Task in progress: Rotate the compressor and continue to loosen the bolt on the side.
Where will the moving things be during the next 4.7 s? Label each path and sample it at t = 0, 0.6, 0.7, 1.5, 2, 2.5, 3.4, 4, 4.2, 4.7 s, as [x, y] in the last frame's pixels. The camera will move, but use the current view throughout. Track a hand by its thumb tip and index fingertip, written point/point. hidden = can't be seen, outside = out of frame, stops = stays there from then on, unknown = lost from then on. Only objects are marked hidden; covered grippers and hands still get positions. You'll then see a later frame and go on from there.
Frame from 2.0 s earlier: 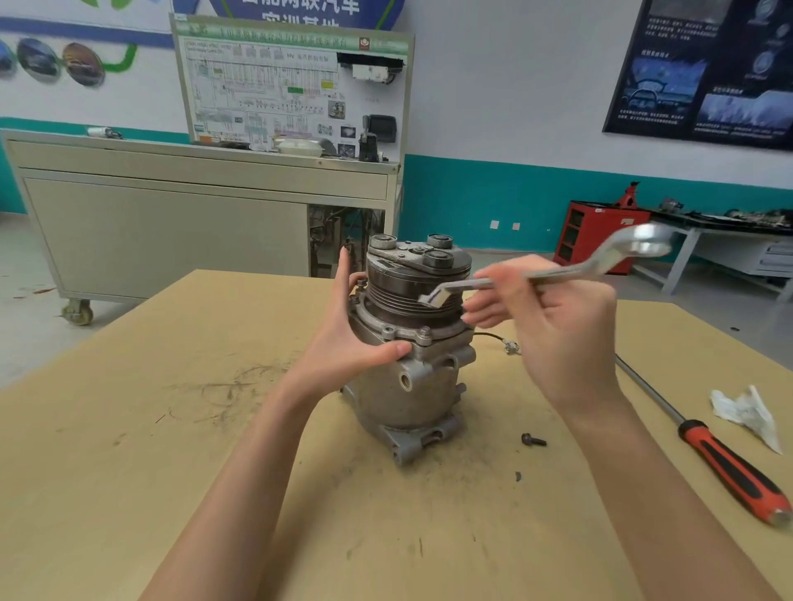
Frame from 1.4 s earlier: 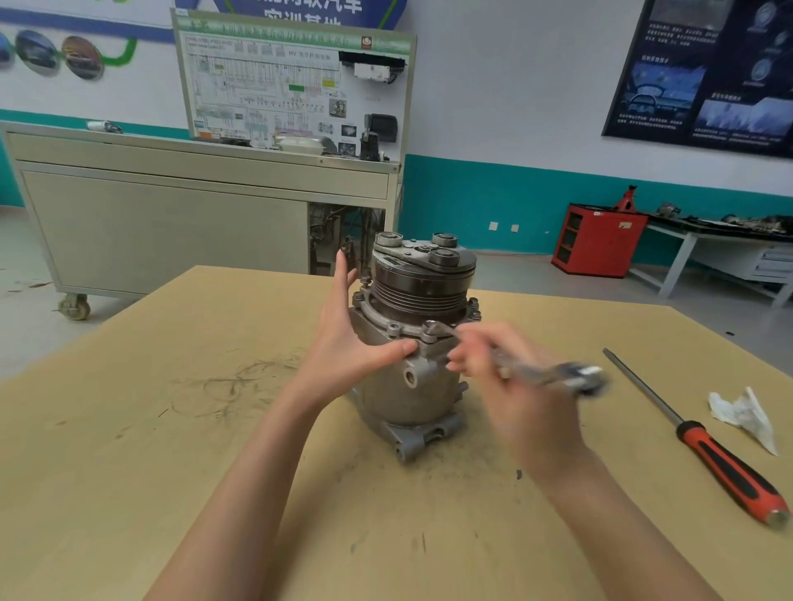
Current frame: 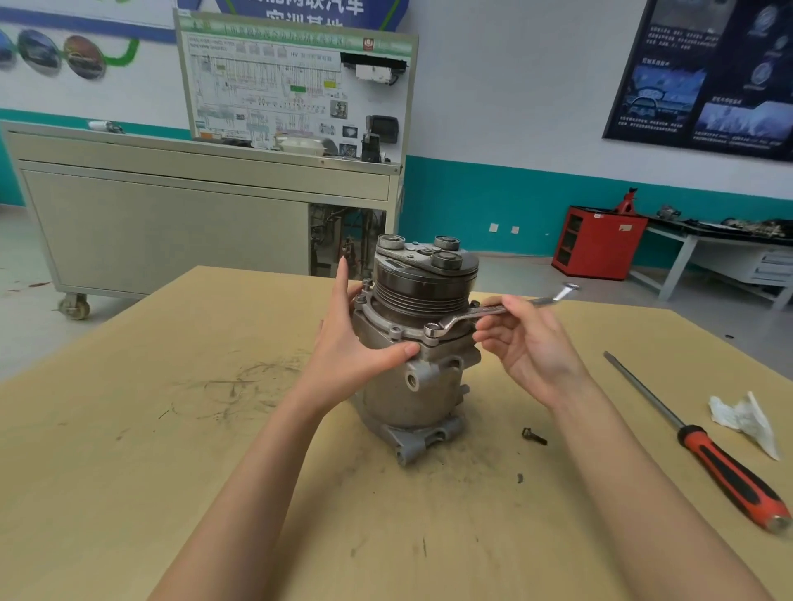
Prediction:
silver offset ring wrench: [502, 309] [523, 339] [497, 362] [542, 285] [500, 397] [491, 403] [505, 388] [532, 317] [488, 296] [499, 349]
right hand: [499, 298]/[476, 307] [472, 307]/[464, 311] [454, 335]/[457, 332] [536, 263]/[502, 282] [458, 357]/[440, 365] [452, 361]/[458, 344] [462, 356]/[462, 346] [517, 301]/[491, 312] [485, 280]/[471, 295] [451, 322]/[454, 327]

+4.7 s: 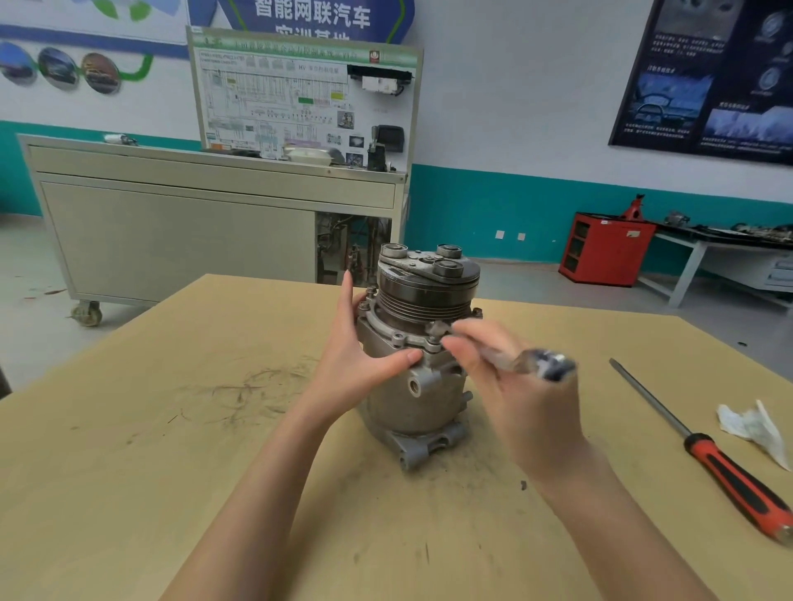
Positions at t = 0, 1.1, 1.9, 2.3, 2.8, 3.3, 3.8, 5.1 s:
silver offset ring wrench: [498, 356] [550, 324] [500, 317] [547, 306] [473, 404] [463, 382] [485, 306] [490, 386]
right hand: [450, 329]/[454, 333] [498, 304]/[480, 311] [505, 306]/[481, 314] [542, 281]/[500, 303] [432, 373]/[446, 354] [417, 355]/[441, 356] [487, 290]/[478, 300] [452, 352]/[441, 362]

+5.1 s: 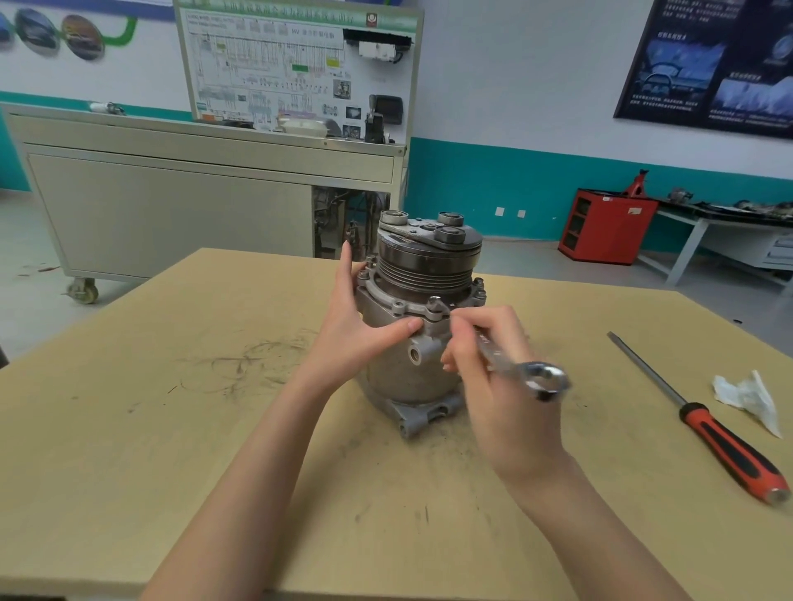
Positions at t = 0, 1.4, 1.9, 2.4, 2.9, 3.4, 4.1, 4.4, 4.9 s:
silver offset ring wrench: [493, 351] [526, 280] [561, 261] [494, 360] [497, 272] [532, 294] [500, 263] [553, 271] [534, 340]
left hand: [422, 320]/[345, 240] [423, 320]/[345, 240] [425, 321]/[347, 240] [428, 322]/[358, 244] [424, 321]/[365, 249] [425, 322]/[370, 254] stops
right hand: [455, 316]/[444, 328] [515, 268]/[498, 277] [536, 237]/[510, 264] [457, 318]/[459, 325] [500, 255]/[486, 269] [486, 274]/[469, 285] [505, 240]/[486, 258] [510, 250]/[488, 273] [502, 310]/[487, 311]

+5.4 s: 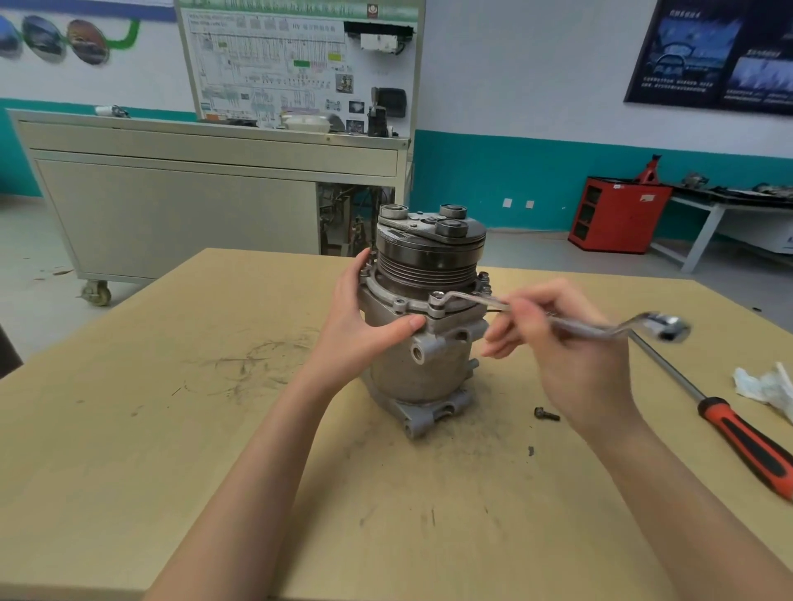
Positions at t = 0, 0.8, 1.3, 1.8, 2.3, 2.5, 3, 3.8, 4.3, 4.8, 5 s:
silver offset ring wrench: [555, 318] [497, 340] [526, 268] [489, 343] [499, 269] [531, 251] [475, 357] [507, 262] [506, 343] [528, 339] [556, 307]
right hand: [513, 287]/[497, 305] [446, 311]/[466, 312] [531, 251]/[512, 271] [443, 325]/[457, 322] [502, 256]/[492, 263] [540, 230]/[513, 246] [433, 332]/[454, 324] [523, 237]/[500, 256] [464, 313]/[471, 311] [499, 306]/[482, 318] [534, 280]/[510, 293]

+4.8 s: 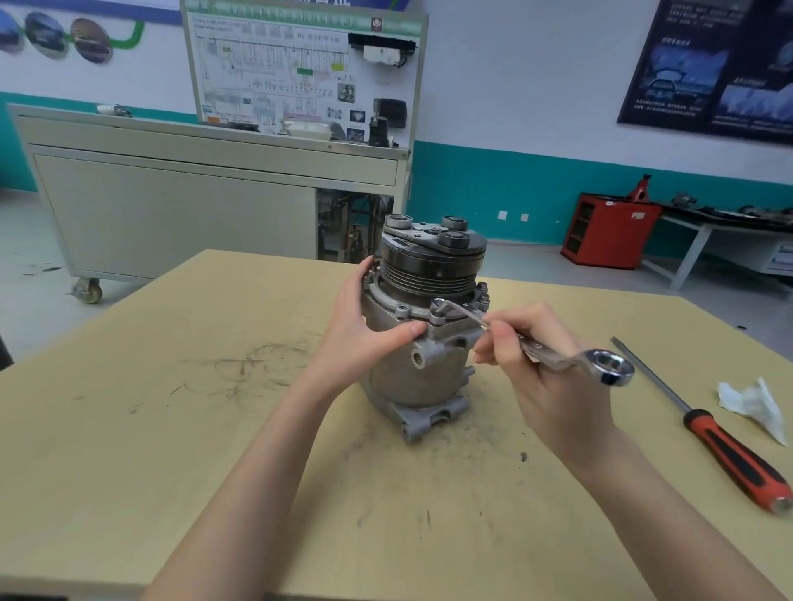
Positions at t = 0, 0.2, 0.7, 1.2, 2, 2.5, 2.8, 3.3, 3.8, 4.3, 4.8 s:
silver offset ring wrench: [527, 346] [553, 317] [528, 266] [473, 286] [476, 280] [572, 334] [577, 380] [646, 292] [551, 332] [561, 343] [551, 357]
short dark hex bolt: [437, 310] [437, 308] [438, 309] [438, 309] [444, 304] [545, 370] [554, 409] [560, 414] stops
left hand: [429, 325]/[375, 256] [426, 325]/[374, 257] [425, 325]/[373, 257] [428, 325]/[369, 254] [428, 325]/[370, 255] [435, 317]/[370, 246] [459, 308]/[366, 236] [400, 313]/[350, 235] [402, 315]/[365, 245] [431, 338]/[372, 238] [432, 336]/[369, 239]
right hand: [501, 314]/[482, 325] [533, 290]/[510, 302] [549, 247]/[526, 260] [435, 297]/[441, 294] [447, 294]/[443, 287] [547, 358]/[549, 364] [557, 401]/[563, 410] [661, 260]/[604, 279] [542, 308]/[510, 322] [541, 326]/[512, 307] [498, 340]/[477, 333]

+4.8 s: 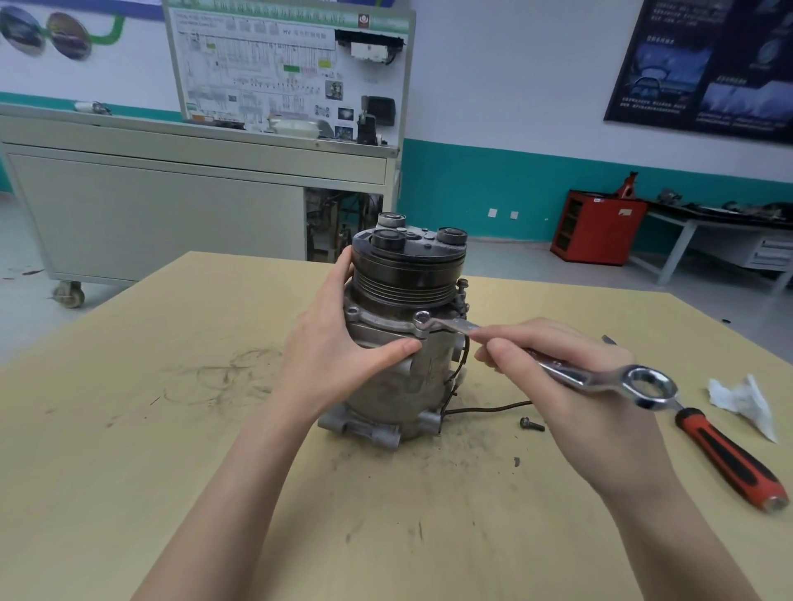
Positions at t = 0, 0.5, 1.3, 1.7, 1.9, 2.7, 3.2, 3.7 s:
silver offset ring wrench: [545, 364] [452, 359] [497, 280] [527, 276] [539, 288] [510, 383] [518, 287] [520, 347]
left hand: [421, 342]/[355, 240] [407, 331]/[355, 240] [421, 342]/[353, 244] [432, 349]/[342, 248] [429, 349]/[342, 253] [429, 346]/[342, 258] stops
right hand: [490, 346]/[468, 339] [412, 314]/[436, 349] [490, 260]/[472, 277] [485, 248]/[464, 284] [502, 260]/[480, 298] [500, 292]/[450, 363] [556, 230]/[547, 286] [529, 270]/[468, 349]

